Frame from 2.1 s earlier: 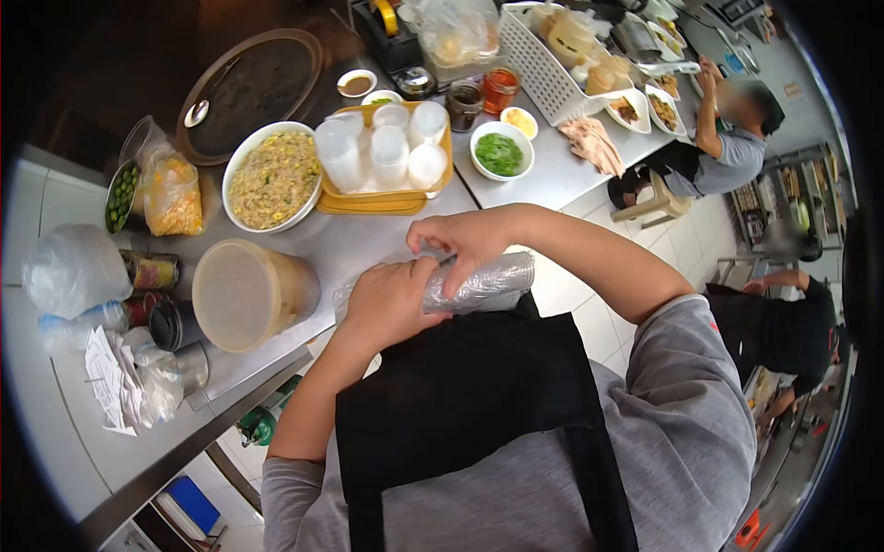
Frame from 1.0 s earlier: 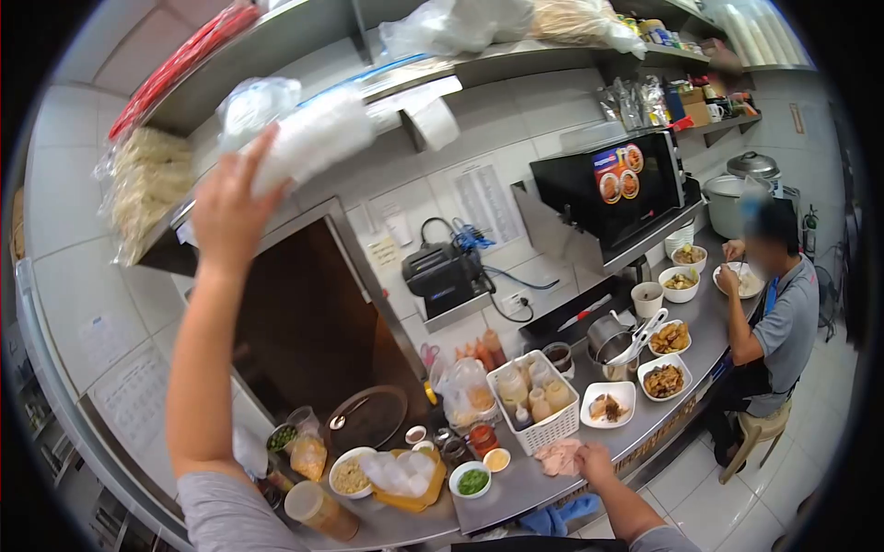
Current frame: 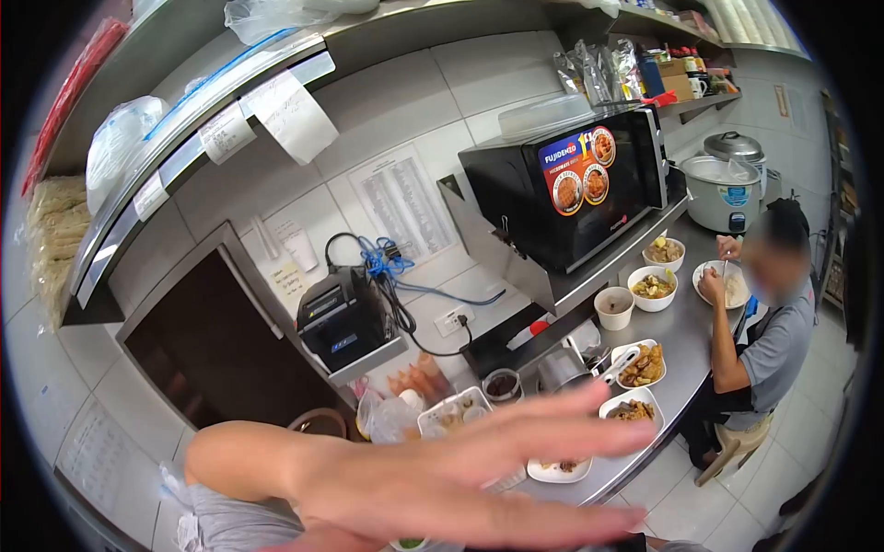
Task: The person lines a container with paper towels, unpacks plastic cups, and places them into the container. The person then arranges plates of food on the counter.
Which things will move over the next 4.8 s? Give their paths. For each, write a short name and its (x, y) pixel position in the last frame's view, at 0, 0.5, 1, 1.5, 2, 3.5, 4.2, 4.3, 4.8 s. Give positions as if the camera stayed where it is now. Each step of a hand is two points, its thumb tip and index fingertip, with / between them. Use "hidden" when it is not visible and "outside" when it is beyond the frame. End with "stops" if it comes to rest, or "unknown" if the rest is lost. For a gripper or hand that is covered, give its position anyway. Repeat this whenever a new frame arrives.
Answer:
pink cloth: (507, 511) (507, 511) (507, 511) (514, 509) (511, 511) (529, 498) (529, 498) (529, 498) (516, 498)
white square bowl of golden fried pieces: (639, 364) (639, 364) (639, 364) (639, 364) (639, 364) (639, 364) (638, 363) (637, 362) (675, 349)
right hand: (530, 523)/(527, 512) (552, 533)/(545, 507) (624, 525)/(618, 513) (670, 539)/(667, 539) (637, 515)/(634, 518) unknown

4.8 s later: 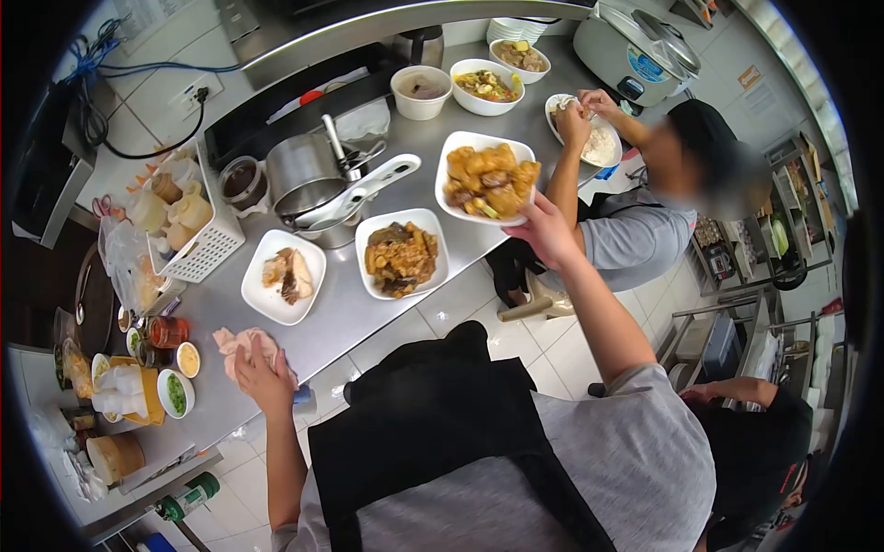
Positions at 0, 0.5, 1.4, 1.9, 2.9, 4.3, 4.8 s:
pink cloth: (253, 352) (197, 386) (266, 402) (278, 374) (297, 360) stops
white square bowl of golden fried pieces: (488, 179) (275, 374) (233, 343) stops
metal tongs: hidden hidden hidden hidden (363, 136) (267, 332) (248, 335)
left hand: (274, 354)/(256, 338) (174, 383)/(181, 375) (216, 400)/(221, 398) (268, 392)/(270, 377) (214, 402)/(212, 397) stops
right hand: (519, 203)/(510, 189) (315, 377)/(309, 356) (267, 404)/(273, 408) (277, 400)/(270, 393) (396, 144)/(413, 137) (272, 346)/(284, 342) (255, 353)/(264, 345)

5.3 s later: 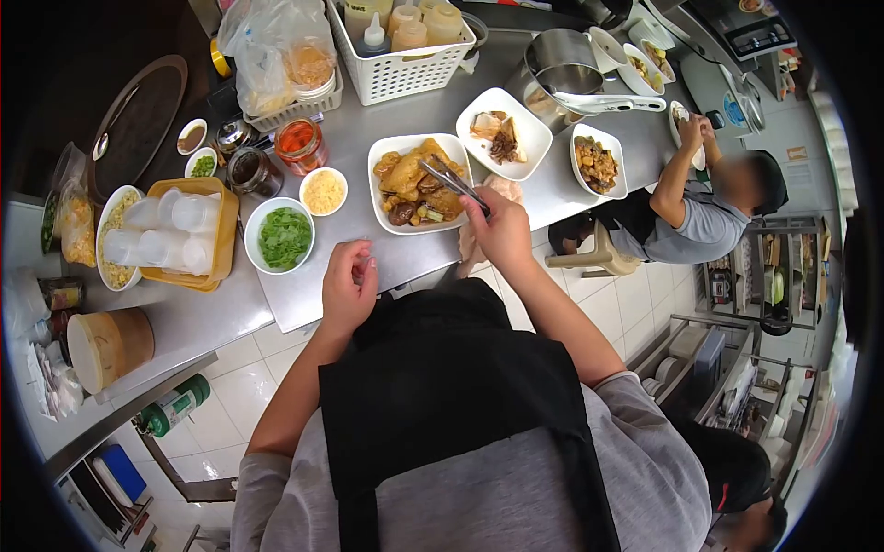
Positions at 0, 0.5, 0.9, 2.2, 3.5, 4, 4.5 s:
white square bowl of golden fried pieces: (421, 182) (421, 182) (421, 182) (421, 182) (419, 184) (407, 202) (405, 204)
metal tongs: (454, 184) (446, 194) (437, 187) (489, 177) (546, 206) (550, 152) (551, 165)
left hand: (371, 262)/(367, 243) (372, 263)/(369, 246) (372, 262)/(368, 245) (374, 262)/(370, 245) (385, 219)/(365, 203) (394, 245)/(387, 231) (376, 249)/(353, 223)
right hand: (463, 199)/(470, 202) (463, 215)/(468, 186) (456, 209)/(457, 184) (502, 195)/(511, 179) (560, 222)/(561, 205) (545, 179)/(564, 149) (507, 199)/(509, 193)

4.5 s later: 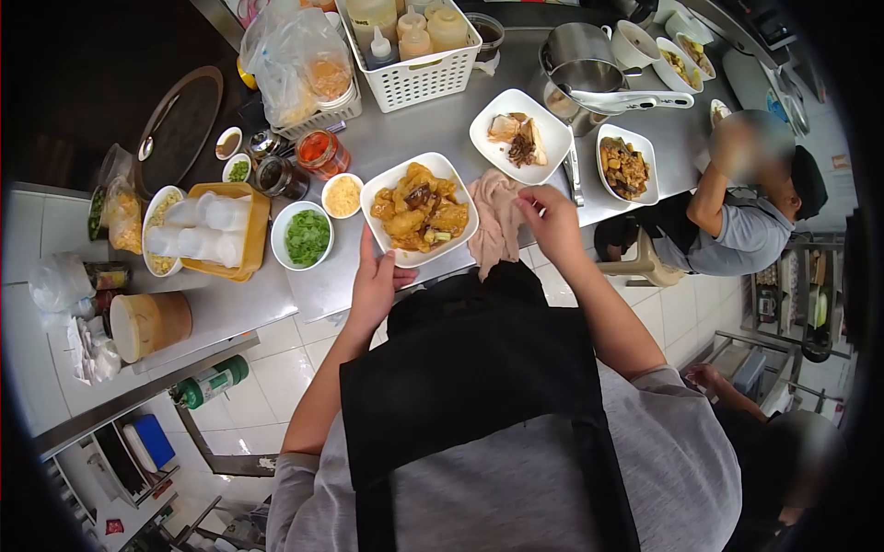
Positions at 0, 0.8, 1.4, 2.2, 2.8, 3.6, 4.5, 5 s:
pink cloth: (496, 218) (497, 226) (502, 214) (546, 266) (488, 215) (517, 223) (489, 237) (484, 215)
white square bowl of golden fried pieces: (418, 208) (416, 213) (425, 213) (425, 213) (425, 211) (443, 205) (430, 202) (420, 196)
left hand: (388, 251)/(370, 225) (385, 251)/(388, 228) (395, 269)/(376, 248) (504, 174)/(497, 171) (449, 166)/(448, 162) (392, 201)/(392, 202) (390, 223)/(399, 214) (378, 216)/(385, 216)
right hand: (519, 205)/(522, 198) (473, 194)/(458, 193) (511, 181)/(493, 176) (574, 255)/(567, 255) (474, 193)/(466, 183) (527, 210)/(514, 193) (495, 221)/(481, 214) (488, 208)/(479, 201)

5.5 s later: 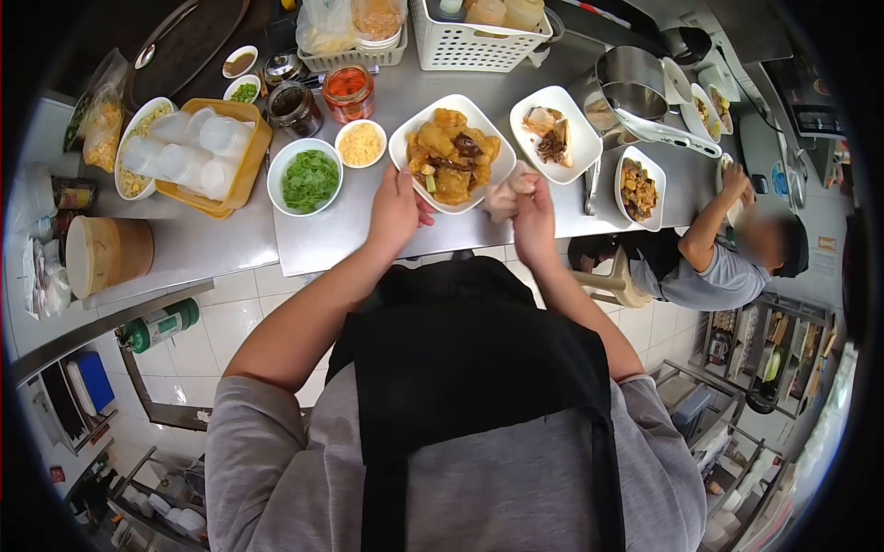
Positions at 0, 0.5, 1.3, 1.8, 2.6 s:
pink cloth: (507, 195) (466, 239) (461, 225) (355, 224) (368, 221)
yellow container of plastic cups: (202, 156) (202, 156) (202, 156) (202, 156) (203, 181)
left hand: (407, 167)/(416, 175) (456, 215)/(454, 223) (364, 247)/(363, 225) (307, 275)/(302, 252) (186, 223)/(194, 212)
right hand: (517, 187)/(511, 180) (485, 227)/(482, 215) (479, 254)/(484, 231) (382, 238)/(382, 233) (398, 236)/(392, 219)

